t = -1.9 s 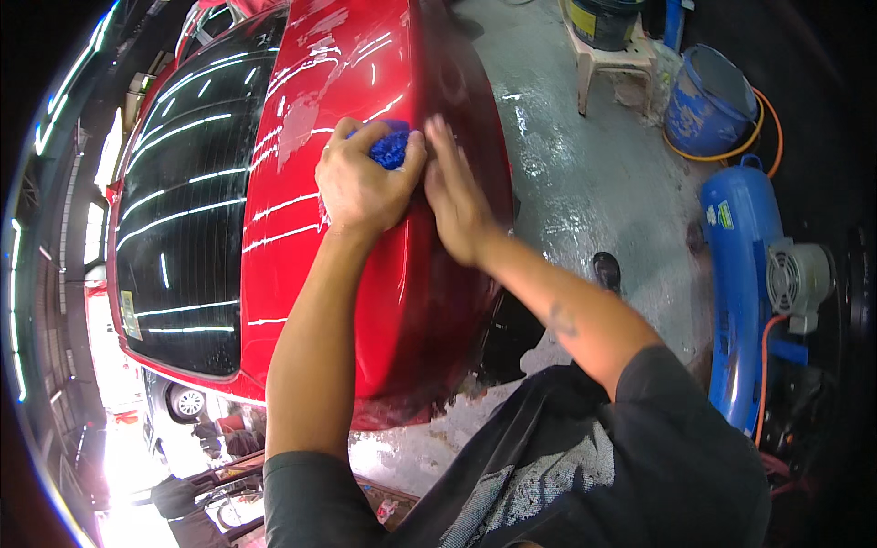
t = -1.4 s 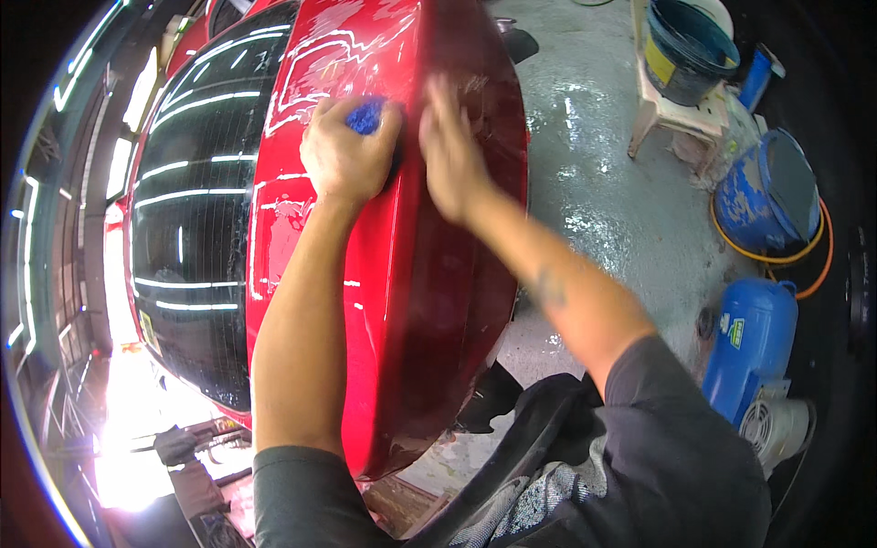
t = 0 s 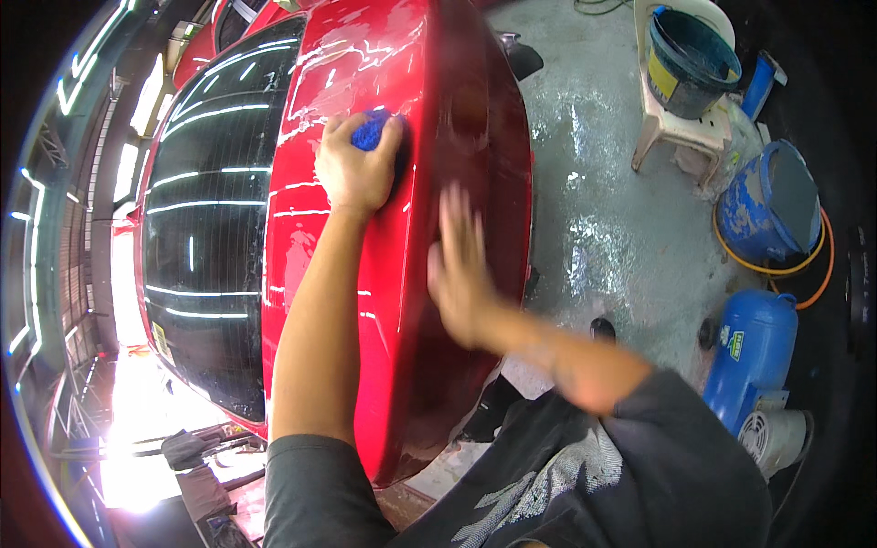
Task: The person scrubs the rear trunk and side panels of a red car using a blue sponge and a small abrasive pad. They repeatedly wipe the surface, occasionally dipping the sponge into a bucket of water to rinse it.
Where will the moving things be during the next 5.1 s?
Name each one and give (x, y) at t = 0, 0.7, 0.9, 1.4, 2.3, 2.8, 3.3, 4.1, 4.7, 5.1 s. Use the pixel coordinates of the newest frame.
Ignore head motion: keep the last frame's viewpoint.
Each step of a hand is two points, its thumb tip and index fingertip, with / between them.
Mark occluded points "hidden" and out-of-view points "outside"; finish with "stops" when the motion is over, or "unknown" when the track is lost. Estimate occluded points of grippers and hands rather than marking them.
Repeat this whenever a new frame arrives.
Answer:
blue microfiber sponge cloth: (370, 130) (377, 118) (383, 115) (402, 26) (401, 2) (402, 30) (388, 52) (389, 42) (642, 2) (663, 78)
left hand: (395, 121)/(367, 123) (408, 110)/(376, 108) (408, 108)/(382, 104) (424, 21)/(404, 21) outside (424, 23)/(405, 22) (389, 17)/(396, 30) (409, 28)/(388, 37) (665, 16)/(646, 1) (692, 85)/(687, 77)
right hand: (430, 254)/(450, 195) (472, 158)/(489, 120) (449, 327)/(460, 275) (462, 142)/(471, 102) (458, 48)/(468, 22) (448, 28)/(453, 11) (429, 46)/(448, 21) (473, 18)/(466, 18) (713, 54)/(711, 49) (702, 93)/(698, 87)

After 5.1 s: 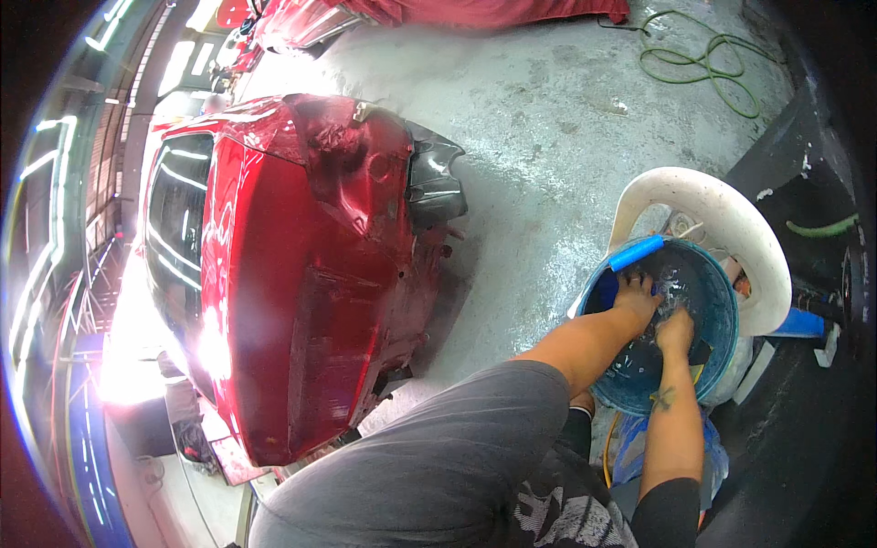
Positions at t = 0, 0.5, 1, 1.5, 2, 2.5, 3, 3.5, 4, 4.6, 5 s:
blue microfiber sponge cloth: (610, 288) (696, 301) (452, 322) (208, 358) (213, 374) (220, 282) (228, 196) (226, 186) stops
left hand: (641, 321)/(651, 299) (687, 323)/(693, 284) (389, 273)/(455, 261) (219, 370)/(203, 347) (224, 381)/(204, 358) (227, 293)/(217, 268) (237, 202)/(227, 185) (236, 194)/(226, 177) stops
right hand: (661, 324)/(669, 308) (676, 306)/(685, 295) (731, 313)/(736, 285) (244, 344)/(248, 317) (227, 383)/(223, 365) (222, 275)/(232, 243) (240, 202)/(255, 166) (247, 185)/(256, 156) (245, 180)/(255, 149) (240, 164)/(258, 139) (235, 153)/(252, 133)

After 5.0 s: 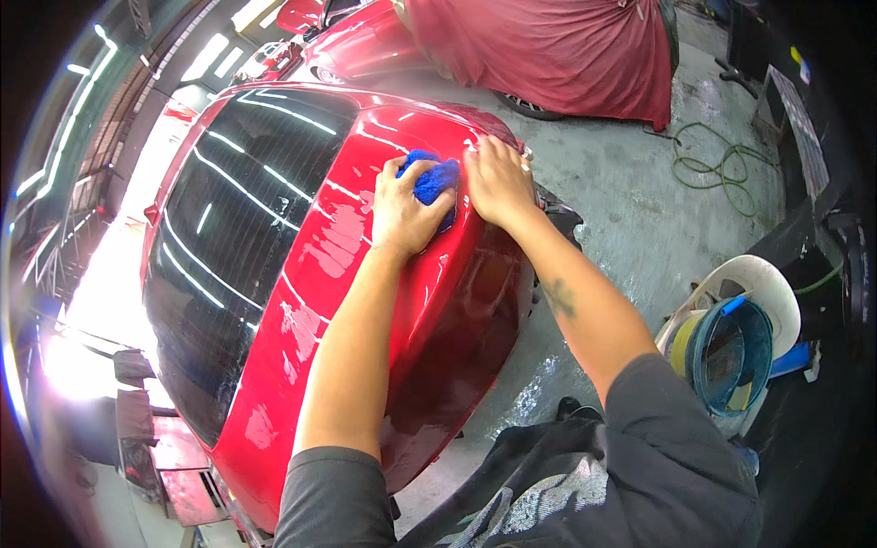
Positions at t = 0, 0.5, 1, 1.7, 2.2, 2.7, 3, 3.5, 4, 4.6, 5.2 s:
blue microfiber sponge cloth: (432, 181) (436, 176) (426, 187) (425, 187) (448, 200) (448, 197) (450, 199) (447, 198) (449, 198) (447, 199) (455, 198)
left hand: (450, 194)/(434, 165) (453, 195)/(435, 166) (441, 198)/(421, 174) (442, 200)/(423, 174) (470, 218)/(450, 197) (471, 215)/(449, 192) (473, 218)/(453, 194) (471, 219)/(449, 193) (473, 215)/(453, 191) (470, 214)/(448, 194) (476, 212)/(453, 187)
right hand: (468, 152)/(484, 143) (501, 168)/(507, 149) (504, 221)/(515, 195) (536, 219)/(546, 202) (476, 304)/(498, 265) (509, 226)/(521, 195) (511, 222)/(523, 188) (523, 214)/(524, 192) (496, 177)/(498, 155) (483, 294)/(504, 263) (482, 261)/(502, 230)

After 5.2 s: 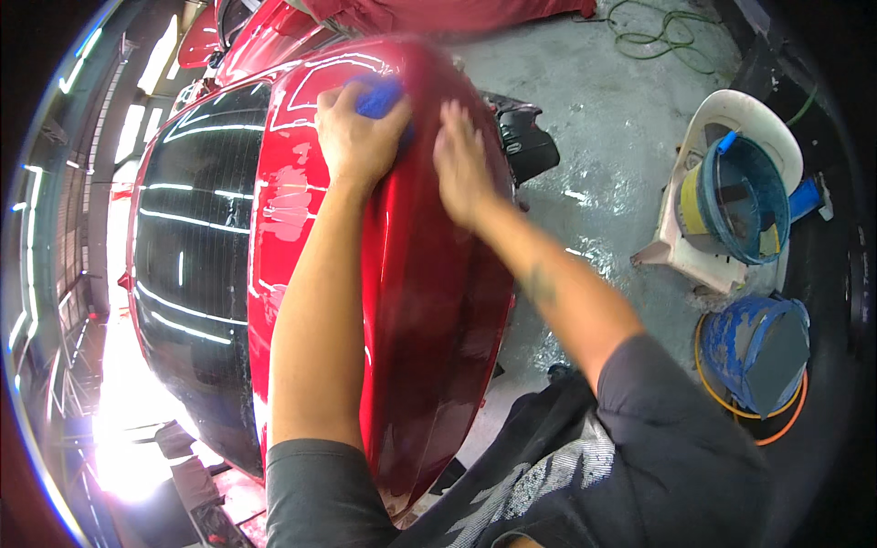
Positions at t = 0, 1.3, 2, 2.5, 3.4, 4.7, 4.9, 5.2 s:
right hand: (436, 152)/(448, 116) (452, 162)/(454, 124) (464, 107)/(460, 88) (478, 155)/(485, 137) (479, 148)/(482, 132) (508, 239)/(517, 223) (489, 195)/(497, 171) (487, 209)/(497, 183)

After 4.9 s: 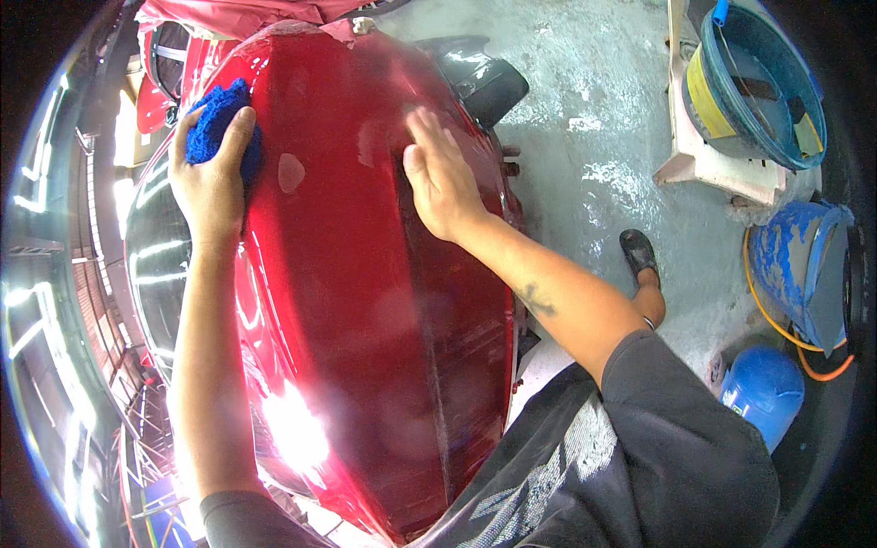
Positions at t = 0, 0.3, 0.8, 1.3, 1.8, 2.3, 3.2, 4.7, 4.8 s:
blue microfiber sponge cloth: (221, 126) (221, 130) (224, 120) (221, 127) (217, 128) (213, 133) (227, 170) (220, 187) (214, 193)
gray abrasive sandpaper pad: (488, 173) (483, 163) (474, 146) hidden hidden hidden hidden (510, 262) (510, 321)
left hand: (249, 113)/(217, 110) (247, 111)/(218, 109) (248, 111)/(215, 111) (247, 117)/(215, 116) (248, 124)/(215, 119) (245, 130)/(213, 119) (255, 165)/(217, 172) (220, 176)/(206, 160) (215, 182)/(199, 165)
right hand: (419, 160)/(426, 125) (423, 180)/(429, 141) (473, 166)/(474, 145) (396, 123)/(398, 89) (347, 102)/(345, 63) (343, 97)/(339, 59) (367, 166)/(369, 119) (509, 297)/(509, 264) (507, 331)/(511, 300)

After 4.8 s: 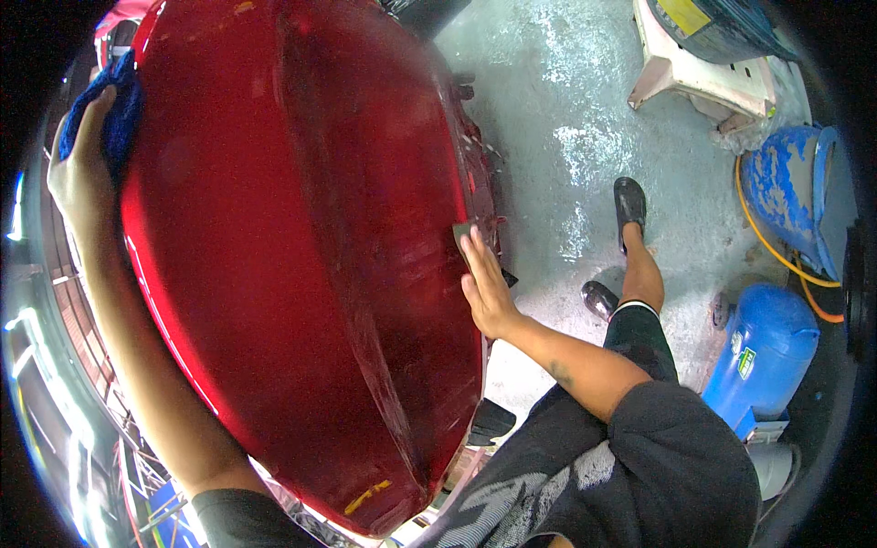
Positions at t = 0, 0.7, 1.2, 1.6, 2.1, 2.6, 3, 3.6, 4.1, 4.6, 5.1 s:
blue microfiber sponge cloth: (107, 116) (105, 130) (105, 117) (122, 123) (122, 95) (88, 110) (88, 110) (98, 126) (94, 208) (97, 222) (90, 174)
gray abrasive sandpaper pad: (465, 237) (429, 76) (400, 29) outside hidden hidden hidden (438, 78) (299, 42) (304, 90) (303, 50)
left hand: (103, 102)/(98, 95) (100, 114)/(101, 115) (119, 105)/(94, 130) (125, 126)/(98, 136) (128, 95)/(104, 87) unknown
right hand: (462, 250)/(463, 210) (437, 121)/(439, 91) (400, 50)/(403, 34) (332, 32)/(345, 8) unknown

